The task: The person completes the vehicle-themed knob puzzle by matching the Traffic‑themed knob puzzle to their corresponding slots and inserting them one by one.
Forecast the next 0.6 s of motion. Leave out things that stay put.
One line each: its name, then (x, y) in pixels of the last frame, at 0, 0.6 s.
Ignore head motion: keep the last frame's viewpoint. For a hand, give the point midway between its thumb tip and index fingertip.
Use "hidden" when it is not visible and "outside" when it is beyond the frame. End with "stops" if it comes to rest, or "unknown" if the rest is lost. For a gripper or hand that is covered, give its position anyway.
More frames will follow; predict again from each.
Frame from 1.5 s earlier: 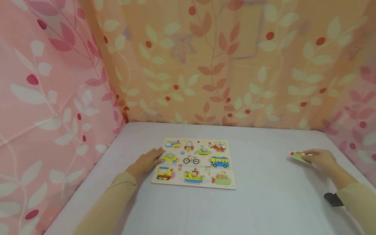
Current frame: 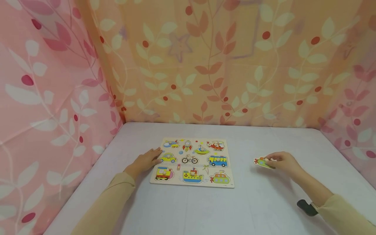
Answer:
green submarine puzzle piece: (264, 163) (249, 168)
right hand: (266, 162) (251, 167)

